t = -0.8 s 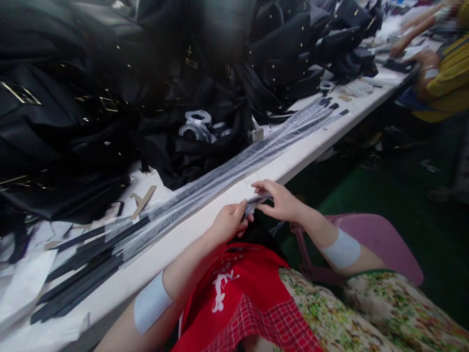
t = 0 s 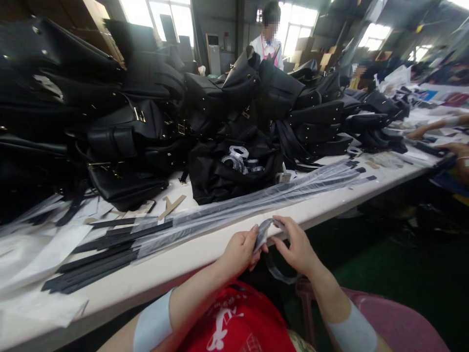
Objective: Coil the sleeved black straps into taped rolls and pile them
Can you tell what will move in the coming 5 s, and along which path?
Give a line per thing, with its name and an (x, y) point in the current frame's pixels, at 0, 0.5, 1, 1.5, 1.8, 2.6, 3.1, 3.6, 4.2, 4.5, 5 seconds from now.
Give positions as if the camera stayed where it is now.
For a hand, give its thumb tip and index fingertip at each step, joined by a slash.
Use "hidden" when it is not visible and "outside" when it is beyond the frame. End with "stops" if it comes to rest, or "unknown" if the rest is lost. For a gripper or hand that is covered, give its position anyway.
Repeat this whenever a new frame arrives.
black strap in clear sleeve: (263, 233) (247, 228) (247, 234) (234, 219) (232, 206) (245, 229) (245, 226) (247, 265) (239, 278) (212, 306) (183, 327)
left hand: (259, 225)/(267, 253) (255, 231)/(251, 236) (240, 212)/(251, 240) (226, 203)/(234, 218) (233, 197)/(239, 202) (239, 205)/(247, 228) (234, 207)/(247, 221) (255, 259)/(257, 254) (232, 251)/(239, 250) (209, 276)/(214, 282) (177, 294)/(197, 295)
right hand: (274, 235)/(274, 218) (265, 286)/(252, 296) (275, 238)/(274, 231) (266, 250)/(261, 247) (254, 278)/(242, 288) (263, 232)/(254, 236) (250, 234)/(241, 234) (253, 265)/(250, 264) (239, 272)/(235, 266) (212, 301)/(210, 295) (171, 211)/(165, 207)

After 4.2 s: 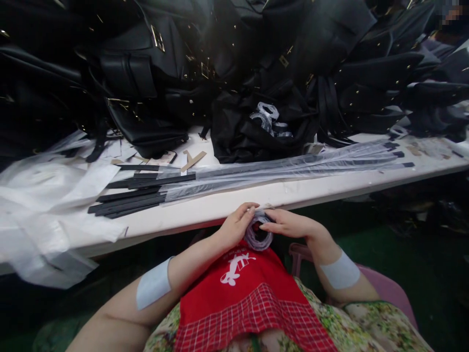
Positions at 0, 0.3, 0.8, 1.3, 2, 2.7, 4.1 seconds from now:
black strap in clear sleeve: (259, 231) (232, 248) (209, 258) (209, 251) (225, 251) (233, 252) (229, 241)
small white and tan paper strip: (193, 161) (193, 161) (188, 162) (191, 178) (215, 206) (237, 231) (235, 225)
left hand: (256, 207)/(260, 208) (230, 224)/(234, 230) (205, 233)/(220, 237) (200, 230)/(217, 231) (221, 224)/(228, 237) (238, 236)/(239, 245) (241, 227)/(238, 227)
right hand: (260, 226)/(254, 221) (232, 244)/(228, 239) (193, 162)/(186, 157) (195, 187)/(192, 187) (226, 239)/(230, 236) (234, 224)/(235, 233) (239, 231)/(230, 223)

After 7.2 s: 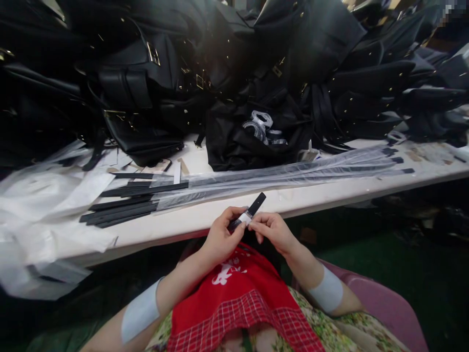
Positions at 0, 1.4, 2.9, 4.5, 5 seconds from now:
black strap in clear sleeve: (243, 221) (238, 247) (241, 254) (275, 132) (275, 132)
small white and tan paper strip: (245, 218) (242, 246) (250, 247) (271, 140) (271, 140)
left hand: (244, 225)/(246, 214) (240, 231)/(237, 220) (242, 248)/(243, 238) (198, 191)/(197, 188) unknown
right hand: (248, 225)/(251, 232) (234, 258)/(235, 239) (247, 251)/(239, 248) (249, 211)/(245, 204) (259, 252)/(255, 245)

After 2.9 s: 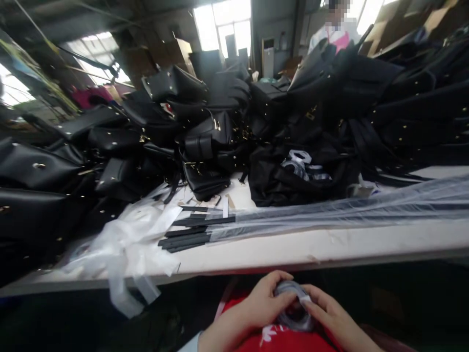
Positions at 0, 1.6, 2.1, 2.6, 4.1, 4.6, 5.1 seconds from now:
black strap in clear sleeve: (293, 305) (316, 167) stops
black strap in clear sleeve: hidden hidden (323, 296) (312, 322) (287, 248) (325, 253) (313, 265)
small white and tan paper strip: (304, 299) (313, 175) stops
left hand: (296, 297)/(294, 284) (246, 226)/(245, 223) unknown
right hand: (302, 303)/(290, 296) (299, 252)/(294, 243) (316, 308)/(310, 298) outside/(347, 351) (320, 284)/(318, 279) (341, 277)/(331, 307) (344, 282)/(342, 316)

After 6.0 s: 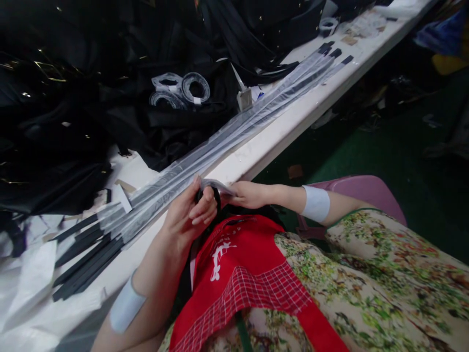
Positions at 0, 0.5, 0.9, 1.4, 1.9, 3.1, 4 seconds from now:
black strap in clear sleeve: (213, 185) (225, 186) (205, 180) (223, 191) (201, 195) (204, 192) (204, 211)
left hand: (204, 176)/(213, 198) (223, 191)/(218, 203) (187, 162)/(213, 171) (210, 182)/(234, 209) (213, 201)/(220, 194) (226, 197)/(213, 203) (194, 189)/(206, 213)
right hand: (223, 199)/(228, 207) (232, 185)/(233, 189) (220, 221)/(218, 227) (234, 192)/(224, 179) (228, 229)/(228, 237) (234, 183)/(239, 193) unknown

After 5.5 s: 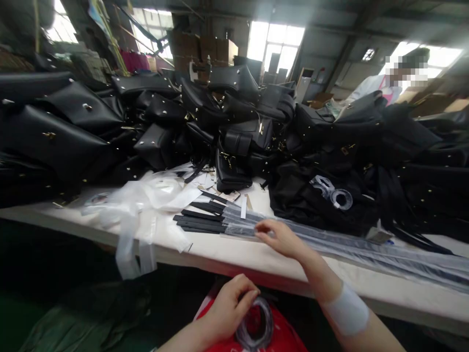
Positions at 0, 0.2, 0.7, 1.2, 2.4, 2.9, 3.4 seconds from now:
black strap in clear sleeve: (254, 324) (247, 320) (247, 312) (257, 307) (265, 315) (269, 315) (276, 318)
small white and tan paper strip: (243, 207) (243, 210) (260, 221) (266, 303) (269, 297) (268, 294) (272, 300)
left hand: (256, 289)/(256, 300) (248, 289)/(247, 301) (244, 281)/(250, 290) (253, 279)/(258, 288) (270, 301)/(264, 299) (269, 294)/(261, 294) (275, 312)/(274, 301)
right hand: (257, 239)/(253, 232) (245, 216)/(241, 208) (275, 221)/(275, 223) (279, 305)/(275, 306) (266, 283)/(263, 291) (270, 282)/(267, 292) (274, 299)/(274, 300)

